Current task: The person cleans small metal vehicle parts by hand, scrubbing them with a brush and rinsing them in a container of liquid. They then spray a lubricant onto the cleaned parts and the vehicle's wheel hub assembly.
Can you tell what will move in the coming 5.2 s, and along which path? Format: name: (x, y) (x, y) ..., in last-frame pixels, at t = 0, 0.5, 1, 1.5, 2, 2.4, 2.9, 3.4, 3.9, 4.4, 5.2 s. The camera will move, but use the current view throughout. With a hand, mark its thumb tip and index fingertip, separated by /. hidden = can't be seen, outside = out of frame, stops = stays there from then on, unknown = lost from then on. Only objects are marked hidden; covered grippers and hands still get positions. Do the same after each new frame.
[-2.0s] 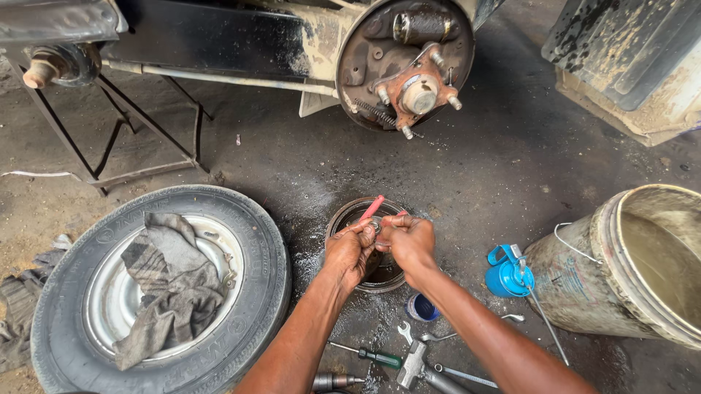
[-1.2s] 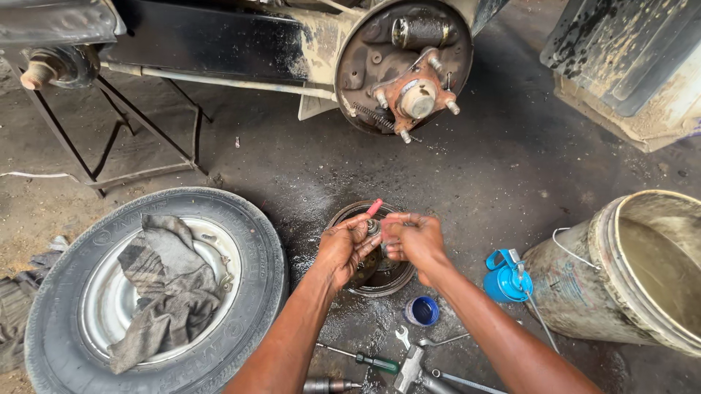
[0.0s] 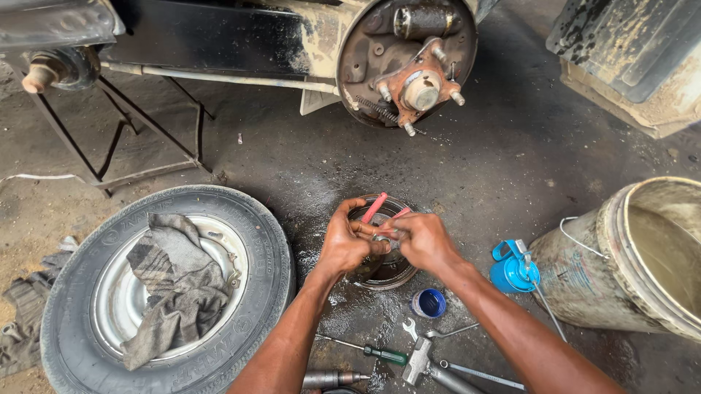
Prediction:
small metal piston: (380, 241) (378, 237) (377, 234) (378, 233) (380, 231) (381, 230) (381, 234) (376, 226) stops
left hand: (386, 248)/(363, 201) (383, 249)/(363, 202) (383, 245)/(359, 197) (380, 247)/(358, 196) (384, 247)/(360, 204) (385, 240)/(357, 198) (387, 243)/(360, 199) (384, 234)/(358, 198) (380, 239)/(373, 202) (384, 236)/(385, 198) (378, 238)/(382, 196)
right hand: (403, 233)/(383, 227) (394, 245)/(376, 238) (398, 232)/(386, 224) (393, 243)/(370, 230) (395, 240)/(380, 235) (406, 230)/(390, 224) (400, 229)/(382, 224) (401, 233)/(391, 227) (393, 225)/(381, 222) (406, 230)/(389, 227) (401, 221)/(397, 227)

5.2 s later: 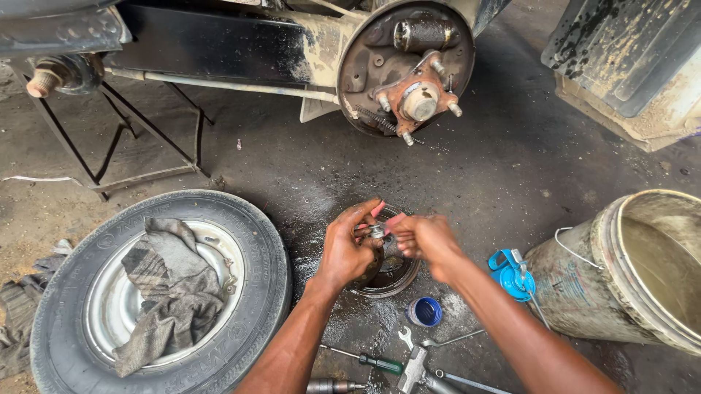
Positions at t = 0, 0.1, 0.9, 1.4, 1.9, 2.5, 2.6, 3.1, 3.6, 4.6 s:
small metal piston: (377, 232) (379, 234) (379, 231) (370, 230) (367, 233) (363, 236) (362, 245) (369, 261) (386, 256) hidden
red and green sandpaper piece: (391, 224) (393, 227) (393, 222) (385, 220) (370, 230) (412, 244) (394, 277) stops
small blue bottle with white label: (425, 313) (425, 313) (425, 313) (425, 313) (425, 313) (425, 313) (425, 313) (429, 317) (456, 288) (438, 252)
left hand: (375, 243)/(379, 201) (377, 245)/(382, 204) (381, 242)/(372, 204) (359, 225)/(371, 221) (357, 227)/(368, 223) (355, 226)/(364, 226) (356, 236)/(363, 236) (361, 253)/(370, 249) (390, 244)/(396, 241) (443, 257)/(429, 237)
right hand: (398, 226)/(394, 233) (395, 227)/(392, 234) (391, 234)/(385, 227) (382, 224)/(386, 225) (368, 234)/(379, 242) (407, 243)/(406, 225) (409, 261)/(412, 245) (438, 314)/(439, 309) (431, 261)/(422, 256) (459, 238)/(445, 232)

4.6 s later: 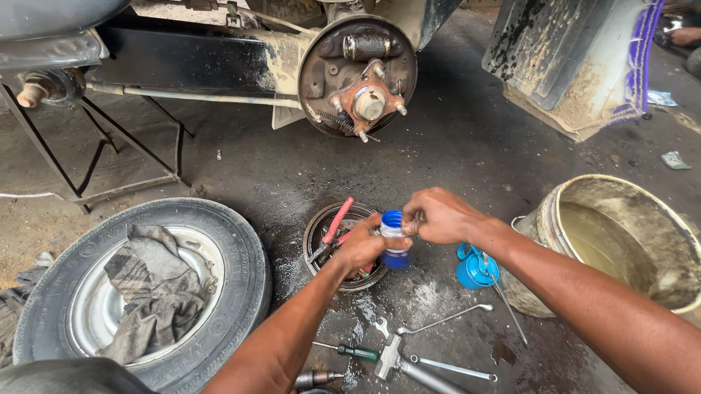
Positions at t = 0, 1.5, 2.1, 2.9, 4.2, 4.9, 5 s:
small metal piston: hidden hidden hidden (295, 226) (239, 249) (243, 247) (247, 242)
small blue bottle with white label: (395, 239) (406, 236) (363, 209) (411, 227) (422, 234) (599, 212) (591, 248)
left hand: (404, 245)/(394, 230) (310, 241)/(315, 237) (352, 218)/(354, 217) (292, 233)/(295, 214) (249, 257)/(241, 239) (254, 254)/(244, 230) (257, 250)/(249, 229)
right hand: (417, 227)/(406, 223) (398, 247)/(390, 209) (375, 219)/(360, 189) (408, 242)/(400, 196) (415, 243)/(421, 214) (603, 197)/(629, 221) (579, 232)/(605, 249)

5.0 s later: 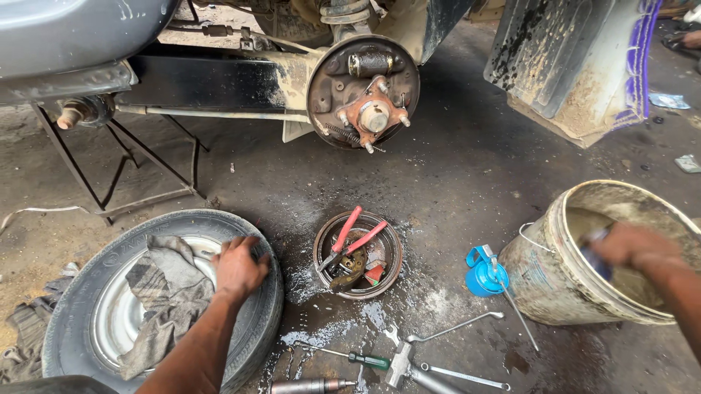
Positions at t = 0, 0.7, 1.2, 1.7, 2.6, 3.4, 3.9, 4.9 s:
red and green sandpaper piece: (375, 275) (375, 275) (375, 275) (375, 275) (394, 245) (418, 242) (419, 244) hidden
small blue bottle with white label: (597, 254) (585, 195) (446, 236) (424, 280) stops
red-handled pliers: (348, 241) (348, 241) (348, 241) (348, 241) (348, 241) (329, 220) (312, 237) (312, 237)
curved metal brake shoe: (352, 270) (352, 270) (352, 270) hidden hidden (340, 225) (323, 235) (323, 236)
left hand: (265, 260)/(257, 240) (317, 243)/(324, 233) (338, 259)/(344, 255) (354, 270)/(358, 259) (390, 242)/(389, 244) (339, 228)/(329, 222) (343, 273)/(352, 254) (369, 264)/(360, 263)
right hand: (585, 239)/(612, 255) (580, 194)/(611, 203) (453, 242)/(457, 231) (437, 293)/(431, 282) (387, 254)/(387, 240) (419, 249)/(420, 240) (410, 258)/(415, 245) (440, 283)/(441, 282)

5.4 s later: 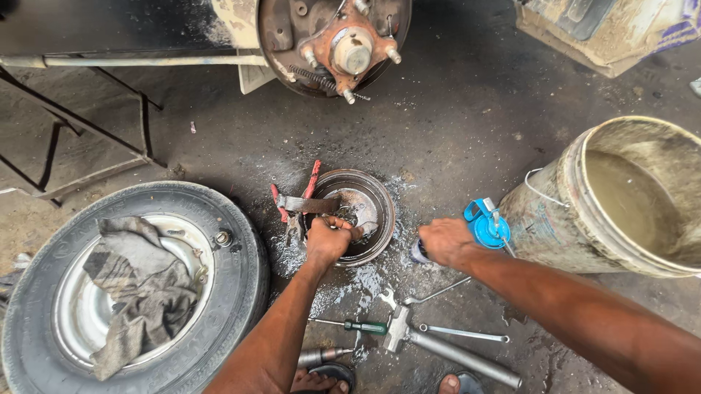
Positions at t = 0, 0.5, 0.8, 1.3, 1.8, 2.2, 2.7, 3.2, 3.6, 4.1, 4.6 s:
small metal piston: (333, 227) (350, 231) (347, 229) (357, 229) (353, 236) hidden hidden hidden hidden hidden hidden
red and green sandpaper piece: hidden hidden hidden hidden hidden (410, 265) (378, 213) (355, 205) (361, 215) (359, 214) (354, 216)
small blue bottle with white label: (421, 252) (424, 269) (427, 266) (421, 265) (415, 277) (406, 297) stops
left hand: (359, 233)/(347, 234) (347, 218)/(347, 226) (340, 220)/(343, 227) (353, 219)/(353, 222) (349, 228)/(358, 228) (365, 239)/(368, 242) (372, 220)/(374, 224) (348, 203)/(351, 207) (347, 213)/(352, 202) (347, 216)/(347, 205) (346, 216)/(344, 208)
right hand: (434, 245)/(429, 239) (438, 268)/(439, 259) (440, 258)/(436, 257) (437, 259)/(436, 256) (424, 257)/(422, 253) (421, 251)/(414, 254) (388, 219)/(380, 209) (365, 216)/(367, 190) (368, 208)/(361, 203) (372, 209)/(360, 204) (359, 204)/(357, 205)

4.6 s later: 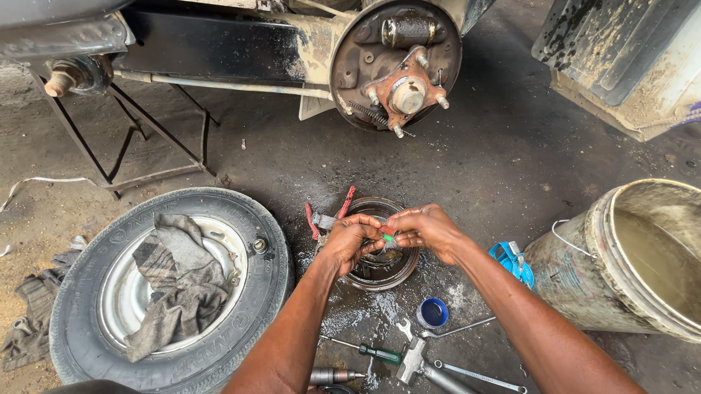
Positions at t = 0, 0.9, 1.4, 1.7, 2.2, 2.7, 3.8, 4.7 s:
small metal piston: hidden (369, 239) (381, 224) (370, 218) (375, 218) (381, 217) hidden hidden
red and green sandpaper piece: (387, 233) (409, 214) (385, 218) (380, 211) (387, 221) stops
left hand: (379, 233)/(378, 225) (375, 230)/(382, 219) (372, 214)/(385, 214) (368, 211)/(382, 214) (376, 212)/(385, 206) (378, 216)/(381, 211) (379, 219)/(384, 212) (379, 222)/(382, 215)
right hand: (393, 222)/(390, 223) (411, 214)/(408, 212) (392, 219)/(383, 209) (383, 226)/(380, 216) (388, 217)/(384, 211) (392, 215)/(387, 212) (390, 208)/(390, 205) (394, 212)/(390, 212)

